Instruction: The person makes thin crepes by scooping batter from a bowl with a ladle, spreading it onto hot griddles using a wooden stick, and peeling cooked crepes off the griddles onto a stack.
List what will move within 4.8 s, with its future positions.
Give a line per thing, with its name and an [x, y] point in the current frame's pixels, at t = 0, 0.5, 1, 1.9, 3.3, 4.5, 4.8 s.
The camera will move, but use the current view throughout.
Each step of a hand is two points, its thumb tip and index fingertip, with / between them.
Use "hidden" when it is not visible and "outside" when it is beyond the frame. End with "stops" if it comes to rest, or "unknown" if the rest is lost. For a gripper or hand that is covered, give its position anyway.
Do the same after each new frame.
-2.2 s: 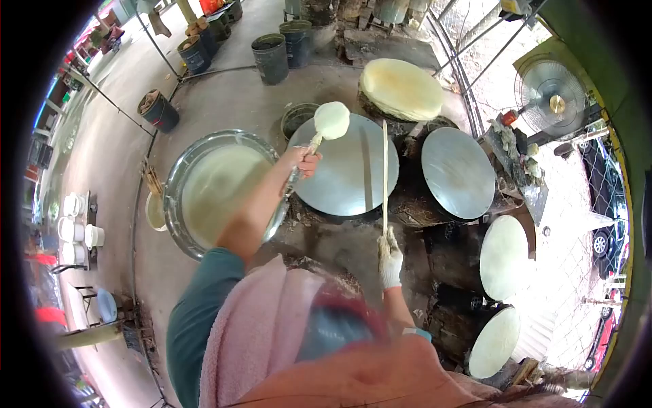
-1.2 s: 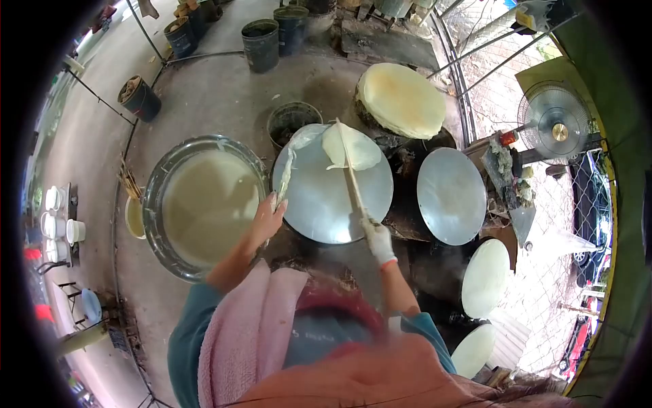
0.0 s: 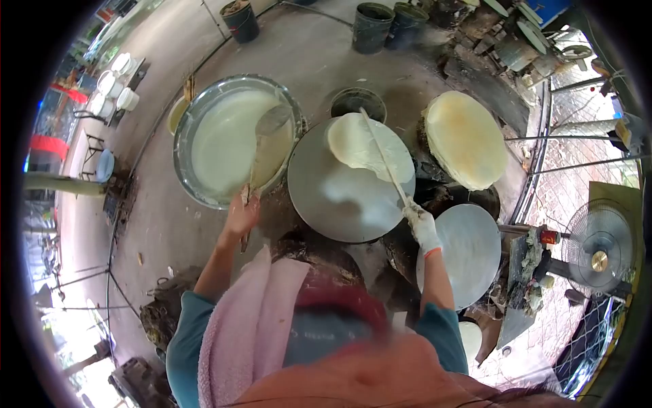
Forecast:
metal ladle: [256, 168] [243, 185] [263, 175] [234, 181] [243, 237] [290, 213] [350, 163]
flat wooden spreading stick: [387, 166] [368, 182] [369, 194] [305, 201] [346, 229] [383, 221] [372, 219]
left hand: [259, 197]/[256, 197] [250, 210]/[252, 217] [263, 192]/[257, 189] [230, 220]/[230, 214] [251, 262]/[251, 267] [291, 241]/[291, 245] [346, 176]/[338, 181]
right hand: [403, 211]/[401, 203] [393, 211]/[388, 205] [407, 215]/[401, 207] [296, 222]/[293, 226] [369, 264]/[376, 257] [389, 268]/[385, 265] [372, 270]/[371, 264]

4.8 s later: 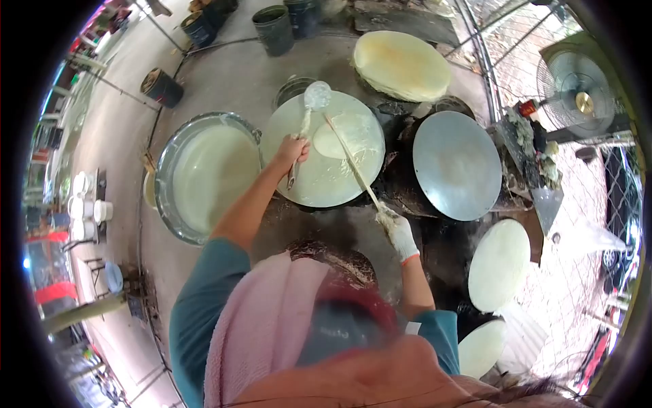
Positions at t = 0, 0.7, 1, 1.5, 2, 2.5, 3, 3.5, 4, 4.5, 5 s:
metal ladle: [306, 126] [279, 153] [328, 116] [493, 168] [470, 118] [424, 135] [418, 142] [409, 152] [407, 151] [418, 166] [417, 166]
flat wooden spreading stick: [354, 166] [318, 182] [331, 190] [508, 196] [503, 185] [483, 166] [482, 165] [493, 163] [479, 172] [463, 177] [458, 179]
left hand: [308, 139]/[305, 147] [273, 167]/[279, 170] [322, 134]/[327, 145] [492, 178]/[487, 182] [465, 143]/[461, 133] [414, 162]/[408, 163] [415, 171]/[409, 174] [410, 183]/[403, 188] [408, 170]/[398, 170] [406, 185]/[398, 182] [406, 196]/[400, 190]
right hand: [381, 211]/[378, 207] [330, 221]/[327, 226] [351, 232]/[352, 224] [492, 234]/[499, 228] [490, 214]/[484, 212] [478, 205]/[473, 205] [494, 204]/[490, 202] [504, 191]/[499, 190] [500, 198]/[493, 195] [493, 207]/[485, 203] [448, 200]/[444, 200]

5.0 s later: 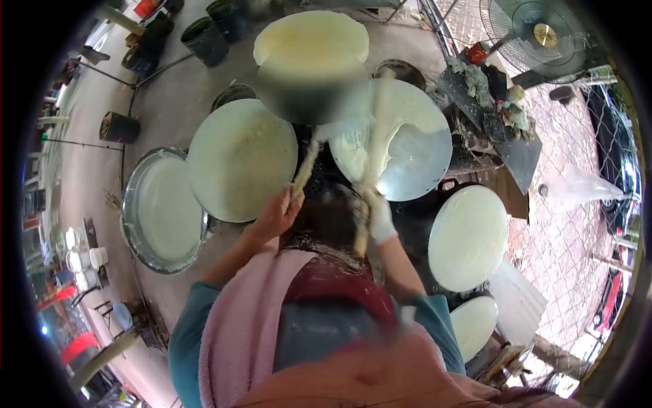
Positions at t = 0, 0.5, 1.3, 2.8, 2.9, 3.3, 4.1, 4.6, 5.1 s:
metal ladle: [309, 163] [267, 169] [316, 193] [386, 136] [391, 129] [378, 144] [392, 135] [446, 354] [445, 403]
flat wooden spreading stick: [373, 161] [382, 184] [426, 158] [439, 176] [436, 176] [398, 173] [404, 209] [427, 390] outside
left hand: [301, 201]/[295, 195] [267, 207]/[261, 197] [317, 228]/[317, 233] [385, 155]/[379, 164] [388, 147]/[382, 155] [378, 157]/[375, 162] [380, 139]/[373, 144] [441, 347]/[434, 355] [444, 400]/[436, 404]
right hand: [364, 188]/[359, 190] [365, 196]/[361, 200] [430, 204]/[427, 205] [442, 216]/[437, 211] [439, 218]/[434, 213] [388, 224]/[383, 219] [387, 250]/[388, 245] [394, 388]/[395, 394] outside

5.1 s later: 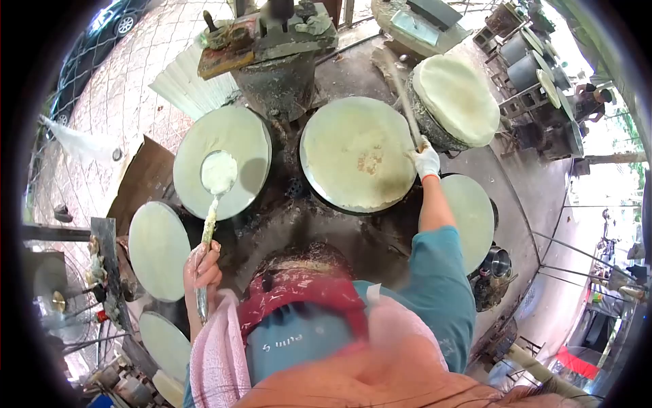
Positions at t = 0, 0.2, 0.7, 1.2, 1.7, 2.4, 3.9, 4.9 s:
metal ladle: [211, 219] [203, 198] [200, 184] [248, 261] [292, 401] outside outside [405, 150]
flat wooden spreading stick: [404, 104] [388, 98] outside [408, 84] [363, 115] [320, 389] [317, 364] [420, 169]
thin round crepe with browned spots: [359, 154] [358, 152] [484, 78] [456, 100] stops
left hand: [199, 245]/[213, 247] [191, 220]/[204, 222] [194, 200]/[207, 200] [247, 284]/[259, 275] [305, 406]/[309, 401] outside outside [405, 163]/[406, 169]
right hand: [411, 150]/[422, 138] [409, 139]/[414, 129] [513, 51]/[516, 40] [449, 110]/[449, 102] [397, 160]/[397, 144] [349, 383]/[335, 378] [366, 360]/[357, 354] [424, 217]/[432, 204]

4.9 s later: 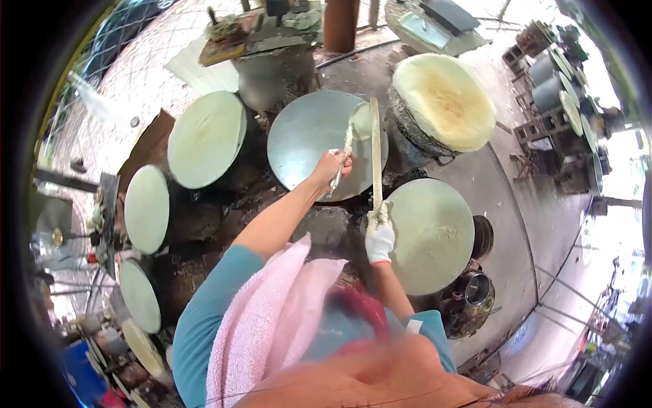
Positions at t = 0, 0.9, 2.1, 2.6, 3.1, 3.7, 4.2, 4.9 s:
metal ladle: [349, 139] [250, 113] [231, 147] [226, 165] [247, 144] [265, 189] [199, 161] [215, 180]
flat wooden spreading stick: [376, 163] [363, 155] [357, 136] [325, 140] [332, 148] [352, 179] [296, 186] [298, 178]
left hand: [348, 151]/[350, 159] [244, 135]/[243, 136] [235, 167]/[234, 175] [231, 183]/[231, 190] [246, 163]/[239, 164] [245, 207]/[242, 204] [196, 185]/[198, 186] [219, 205]/[219, 207]
right hand: [372, 216]/[386, 204] [351, 190]/[357, 184] [371, 158]/[370, 156] [363, 163]/[359, 159] [375, 166]/[372, 161] [346, 208]/[343, 206] [286, 188]/[288, 196] [323, 217]/[328, 220]

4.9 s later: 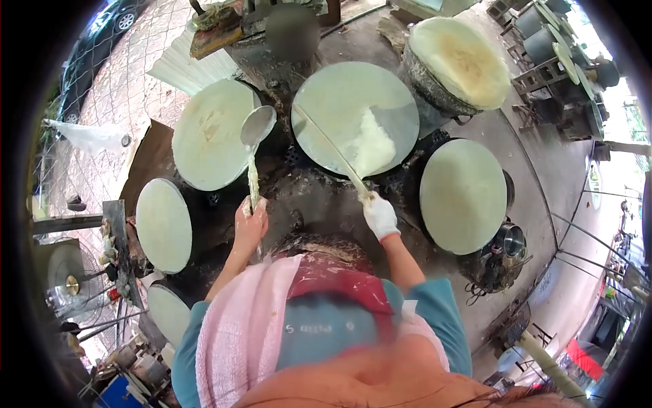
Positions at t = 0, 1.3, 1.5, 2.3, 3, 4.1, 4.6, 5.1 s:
metal ladle: [253, 173] [310, 146] [350, 101] [347, 139] [182, 164] [142, 153] [168, 112] [202, 106]
flat wooden spreading stick: [336, 155] [401, 139] [405, 152] [359, 175] [302, 124] outside [400, 31] [319, 38]
thin round pale crepe: [215, 135] [215, 135] [215, 135] [215, 135] [215, 135] [425, 51] [460, 55] [460, 55]
left hand: [264, 200]/[264, 203] [317, 168]/[313, 175] [352, 117]/[348, 125] [352, 139]/[358, 140] [180, 173]/[185, 177] [137, 165]/[147, 163] [156, 127]/[170, 122] [205, 112]/[210, 118]
right hand: [371, 192]/[374, 194] [411, 186]/[405, 182] [412, 185]/[405, 185] [373, 185]/[364, 191] [322, 164]/[320, 171] outside [445, 56]/[443, 46] [347, 75]/[352, 72]

